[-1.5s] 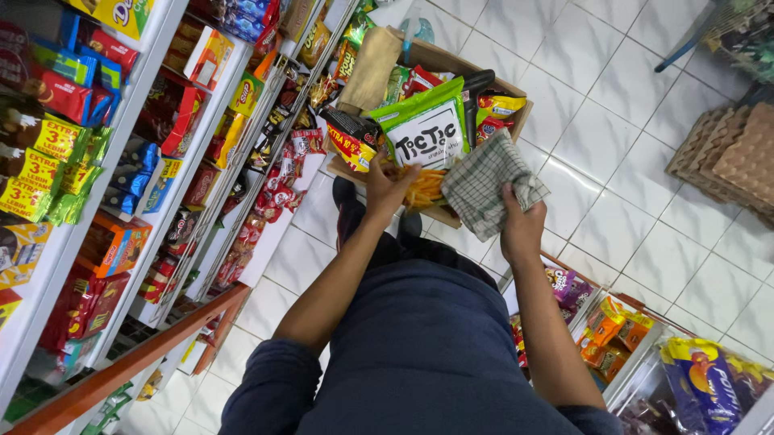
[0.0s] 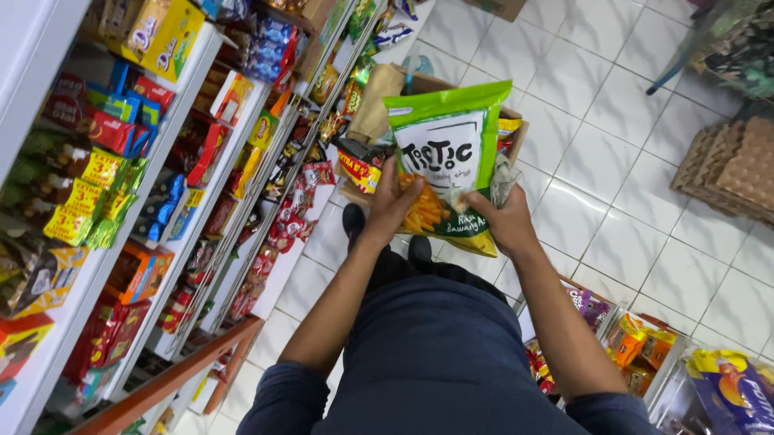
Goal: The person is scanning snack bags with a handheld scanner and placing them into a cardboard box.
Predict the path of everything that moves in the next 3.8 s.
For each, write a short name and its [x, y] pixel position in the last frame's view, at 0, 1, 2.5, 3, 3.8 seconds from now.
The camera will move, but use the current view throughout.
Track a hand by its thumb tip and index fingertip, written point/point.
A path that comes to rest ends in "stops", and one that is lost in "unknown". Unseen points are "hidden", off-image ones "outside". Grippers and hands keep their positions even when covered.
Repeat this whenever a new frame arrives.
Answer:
green TicTic snack bag: [447, 166] [358, 160] [389, 133] [387, 133] [328, 103]
checkered cloth: [502, 184] [464, 154] [440, 193] stops
black handheld barcode scanner: [477, 107] [477, 107] [475, 206] [459, 206] [426, 106]
left hand: [419, 178]/[405, 150] [364, 197]/[357, 173] [404, 177]/[392, 152] [407, 178]/[396, 155] [349, 190]/[322, 150]
right hand: [473, 192]/[475, 173] [470, 189]/[470, 154] [473, 230]/[469, 215] [457, 234]/[456, 201] [388, 154]/[393, 109]

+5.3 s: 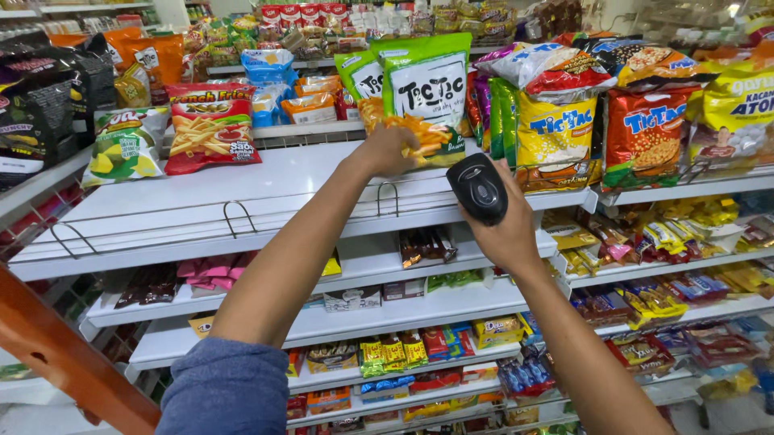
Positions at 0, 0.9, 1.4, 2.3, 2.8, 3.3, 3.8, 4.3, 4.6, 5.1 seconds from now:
black handheld barcode scanner: [478, 190] [478, 194] [478, 197] outside outside outside outside outside outside outside
left hand: [411, 161]/[416, 142] [421, 183]/[429, 153] [437, 174]/[428, 153] outside outside outside outside outside outside outside
right hand: [461, 204]/[481, 163] [461, 205]/[477, 172] [464, 212]/[485, 170] outside outside outside outside outside outside outside

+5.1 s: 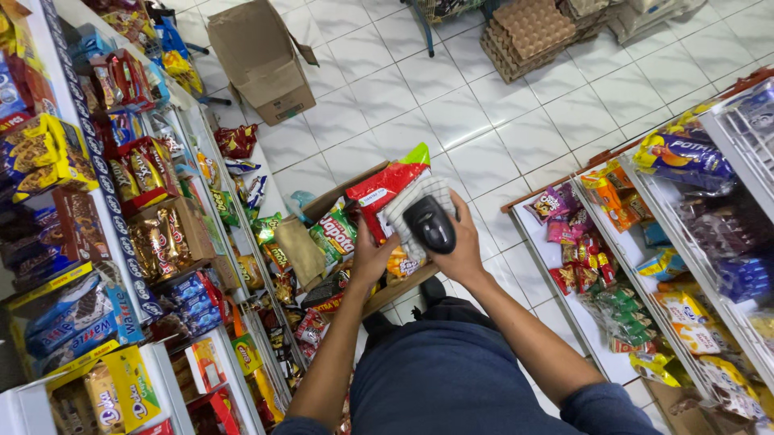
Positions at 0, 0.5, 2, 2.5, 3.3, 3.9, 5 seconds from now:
red TicTic snack bag: [387, 203] [390, 203] [404, 217] [397, 214] [327, 207] [366, 204] [394, 197]
checkered cloth: [414, 211] [412, 206] [439, 222] [419, 233] [394, 252] stops
black handheld barcode scanner: [429, 225] [427, 231] [465, 219] [449, 225] [425, 218] [432, 204] [420, 233]
left hand: [399, 235]/[377, 205] [402, 239]/[381, 203] [380, 212]/[398, 222] [373, 229]/[385, 225] [309, 250]/[331, 225] [326, 236]/[348, 223] [376, 216]/[370, 193]
right hand: [422, 239]/[429, 205] [422, 245]/[428, 210] [447, 240]/[442, 222] [427, 244]/[432, 230] [413, 236]/[424, 225] [408, 226]/[412, 206] [447, 247]/[425, 221]

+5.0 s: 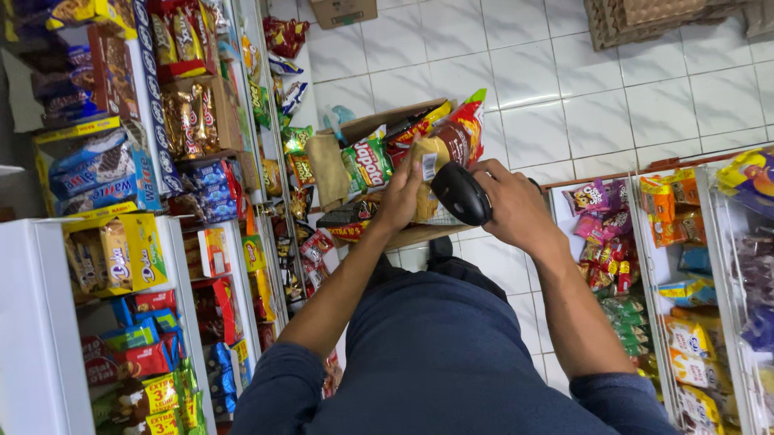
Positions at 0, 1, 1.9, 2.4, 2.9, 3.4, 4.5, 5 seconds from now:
red TicTic snack bag: [447, 147] [357, 124] outside hidden hidden hidden hidden hidden
black handheld barcode scanner: [462, 195] [428, 103] [18, 327] hidden hidden hidden hidden outside
left hand: [418, 162]/[419, 135] [399, 222]/[387, 184] outside unknown
right hand: [486, 219]/[473, 184] [397, 141]/[396, 113] [54, 396]/outside unknown

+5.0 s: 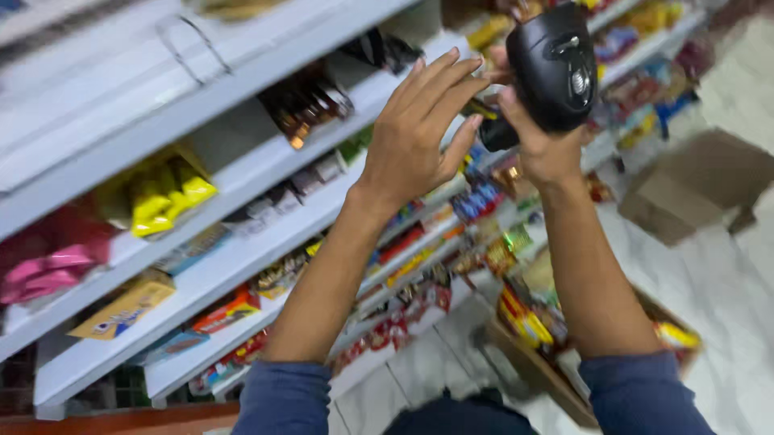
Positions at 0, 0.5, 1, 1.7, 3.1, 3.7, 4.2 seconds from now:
yellow and black Twistko snack bag: hidden [539, 309] [533, 312] [558, 309] [569, 298] [576, 311] [561, 320]
checkered cloth: [573, 370] [573, 370] [580, 368] [628, 349] [607, 306] [622, 299] [586, 309]
black handheld barcode scanner: [553, 69] [631, 317] [589, 358] [686, 370] [612, 335] [619, 334] [620, 338]
left hand: [476, 123]/[483, 80] [538, 304]/[546, 292] [526, 339]/[541, 318] [547, 307]/[544, 294] [548, 320]/[549, 310] [571, 331]/[573, 321] [561, 347]/[556, 336]
right hand: [503, 93]/[512, 55] [603, 323]/[609, 316] [586, 380]/[601, 363] [656, 372]/[665, 356] [587, 333]/[626, 322] [596, 339]/[633, 311] [597, 348]/[605, 326]

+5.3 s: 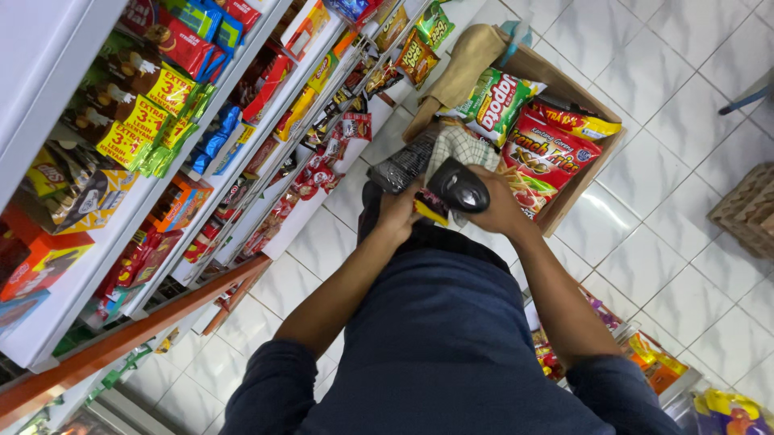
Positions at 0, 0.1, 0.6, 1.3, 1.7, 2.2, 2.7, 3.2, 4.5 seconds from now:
yellow and black Twistko snack bag: [415, 169] [413, 172] [417, 151] [428, 139] [432, 141] [432, 170] [407, 139] [395, 144] outside
checkered cloth: [461, 153] [450, 150] [472, 126] [523, 155] [521, 155] [519, 155] [516, 155] [516, 155] hidden
black handheld barcode scanner: [460, 187] [468, 197] [469, 166] [518, 174] [516, 142] [513, 157] [477, 163] [483, 148] [296, 34]
left hand: [422, 178]/[421, 179] [425, 188]/[420, 181] [415, 185]/[402, 160] [409, 168]/[407, 152] [418, 184]/[415, 163] [398, 145]/[387, 112] [399, 147]/[375, 121] [388, 168]/[369, 144] [68, 140]/outside
right hand: [457, 208]/[456, 183] [457, 209]/[456, 181] [458, 186]/[478, 148] [506, 190]/[526, 162] [479, 151]/[497, 141] [464, 170]/[481, 155] [455, 184]/[464, 174] [463, 160]/[461, 150] [260, 94]/[244, 33]

